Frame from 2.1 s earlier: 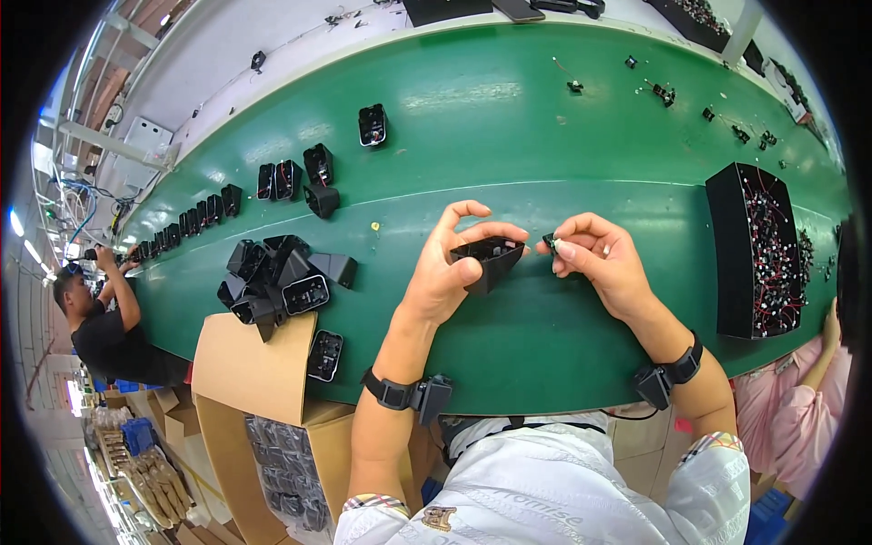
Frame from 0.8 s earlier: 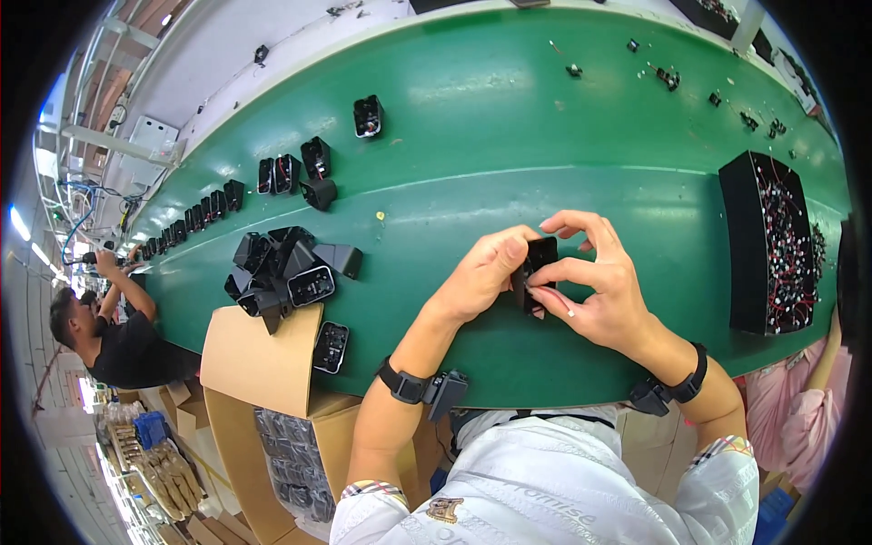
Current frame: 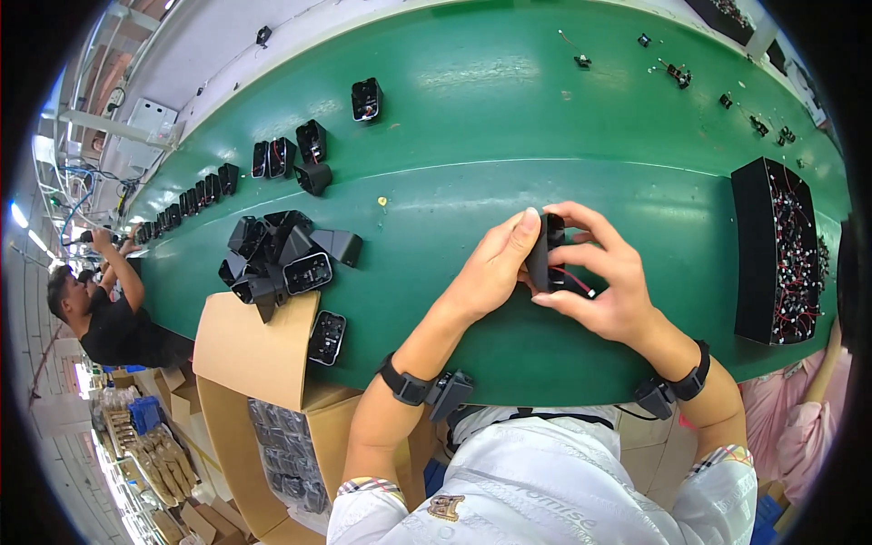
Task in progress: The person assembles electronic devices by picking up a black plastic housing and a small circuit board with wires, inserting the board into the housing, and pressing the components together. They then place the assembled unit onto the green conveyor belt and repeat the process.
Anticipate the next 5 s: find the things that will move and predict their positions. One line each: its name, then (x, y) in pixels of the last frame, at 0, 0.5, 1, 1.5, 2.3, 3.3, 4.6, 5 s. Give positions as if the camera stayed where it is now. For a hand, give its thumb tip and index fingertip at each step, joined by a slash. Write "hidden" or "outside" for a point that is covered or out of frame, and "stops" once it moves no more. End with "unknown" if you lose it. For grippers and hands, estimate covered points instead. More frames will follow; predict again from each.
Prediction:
black plastic housing: (545, 253) (560, 241) (540, 228) (550, 239) (496, 109) (443, 76) stops
black plastic housing: (313, 178) (313, 178) (313, 178) (313, 178) (285, 191) (468, 217) (536, 226) (542, 221)
small circuit board with wires: (582, 61) (582, 61) (582, 61) (582, 61) (582, 61) (574, 74) (560, 246) (564, 241)
left hand: (528, 207)/(564, 224) (553, 228)/(558, 261) (547, 219)/(550, 241) (555, 227)/(551, 245) (338, 187)/(296, 172) (495, 222)/(492, 189) (542, 268)/(523, 185) (546, 266)/(529, 183)
right hand: (546, 298)/(551, 263) (598, 262)/(576, 257) (583, 260)/(560, 256) (571, 283)/(566, 259) (517, 145)/(524, 126) (562, 74)/(566, 70) (564, 250)/(562, 241) (570, 244)/(568, 237)

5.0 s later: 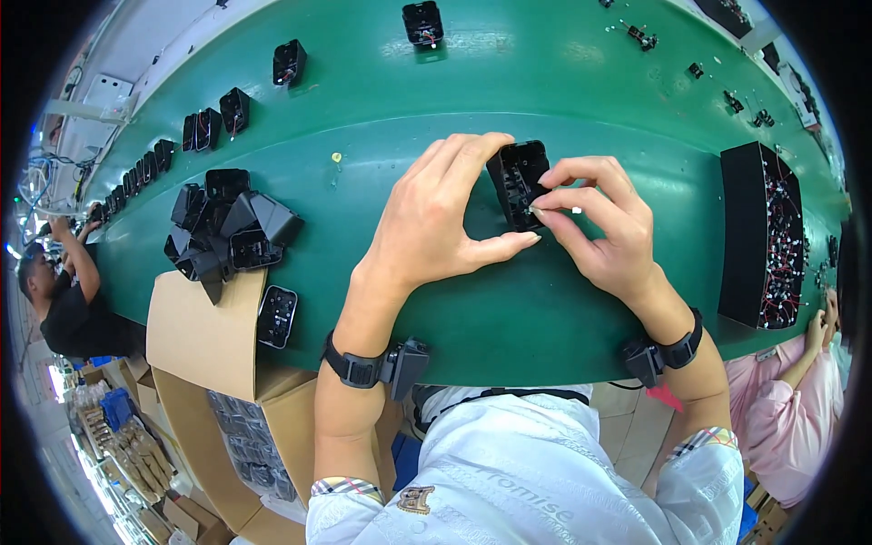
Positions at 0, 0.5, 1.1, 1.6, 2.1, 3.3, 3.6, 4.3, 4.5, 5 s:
black plastic housing: (520, 183) (521, 185) (530, 196) (532, 191) (503, 204) (518, 219) (471, 196) (524, 200) (534, 202) (508, 190)
small circuit board with wires: (535, 208) (558, 188) (557, 206) (527, 208) hidden hidden (514, 209) (523, 223) (525, 224) hidden
left hand: (522, 233)/(506, 140) (525, 233)/(504, 145) (527, 246)/(507, 152) (538, 257)/(514, 155) (545, 251)/(508, 157) (551, 253)/(522, 170) (511, 251)/(479, 154) (527, 264)/(508, 165) (527, 259)/(513, 166) (544, 229)/(507, 155)
right hand: (549, 210)/(549, 201) (559, 201)/(561, 183) (565, 215)/(568, 200) (544, 220)/(557, 209) (556, 195)/(567, 199) (572, 204)/(576, 200) (530, 217)/(532, 207) (535, 231)/(541, 223) (537, 228)/(536, 217) (537, 228)/(511, 207)

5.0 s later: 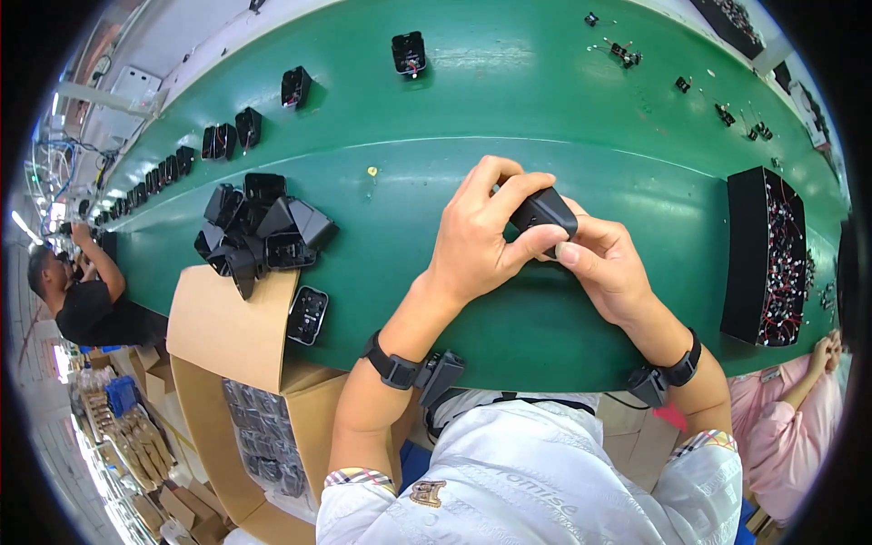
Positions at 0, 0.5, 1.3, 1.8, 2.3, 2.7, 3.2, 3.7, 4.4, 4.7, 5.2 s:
black plastic housing: (544, 215) (550, 224) (508, 100) (461, 61) (453, 68) stops
black plastic housing: (312, 223) (312, 223) (312, 223) (312, 223) (287, 225) (337, 221) (418, 218) (512, 219) (552, 252) (535, 226) (540, 225)
small circuit board with wires: (591, 19) (591, 19) (591, 19) (591, 19) (594, 31) (612, 65) (642, 138) (608, 195) (601, 184) (606, 196) (595, 215)
left hand: (569, 249)/(539, 183) (564, 253)/(562, 186) (494, 184)/(472, 131) (472, 171)/(462, 144) (362, 171)/(332, 159) (378, 183)/(347, 163) (381, 227)/(367, 181) (487, 212)/(489, 169) (545, 289)/(569, 216) (535, 258)/(555, 184) (537, 259)/(550, 180)
right hand: (562, 248)/(540, 229) (595, 236)/(549, 211) (530, 143)/(537, 126) (492, 101)/(491, 78) (594, 47)/(592, 34) (666, 69)/(674, 50) (638, 153)/(632, 130) (633, 191)/(614, 179) (608, 194)/(607, 174) (608, 205)/(608, 190) (607, 217)/(599, 200)

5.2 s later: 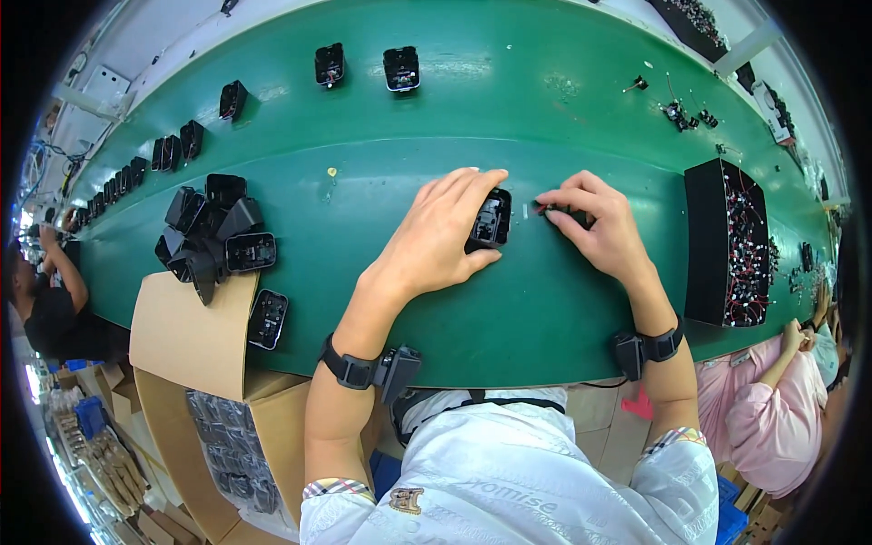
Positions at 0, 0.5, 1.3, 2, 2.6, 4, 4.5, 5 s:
black plastic housing: (490, 218) (490, 220) (513, 218) (523, 216) (550, 225) (547, 245) (622, 227) (489, 112)
small circuit board with wires: (546, 207) (555, 182) (536, 237) (556, 222) (566, 215) (556, 254) hidden hidden
left hand: (489, 252)/(500, 173) (493, 263)/(495, 177) (500, 204)/(519, 180) (506, 250)/(517, 189) (536, 263)/(539, 213) (522, 239)/(516, 206) (507, 194)/(511, 169) (455, 165)/(448, 152)
right hand: (559, 208)/(550, 192) (570, 188)/(564, 178) (544, 244)/(543, 234) (561, 229)/(561, 225) (558, 223)/(557, 225) (542, 265)/(530, 208) (624, 240)/(559, 189) (496, 126)/(486, 95)

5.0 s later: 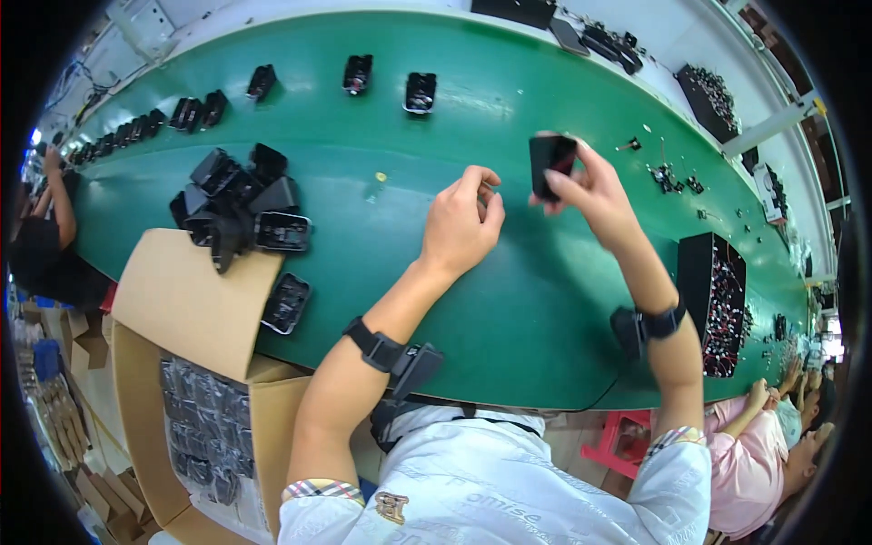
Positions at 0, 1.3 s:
black plastic housing: (550, 165) (459, 99)
left hand: (500, 201)/(495, 188) (341, 230)/(301, 206)
right hand: (548, 177)/(541, 147) (613, 147)/(619, 143)

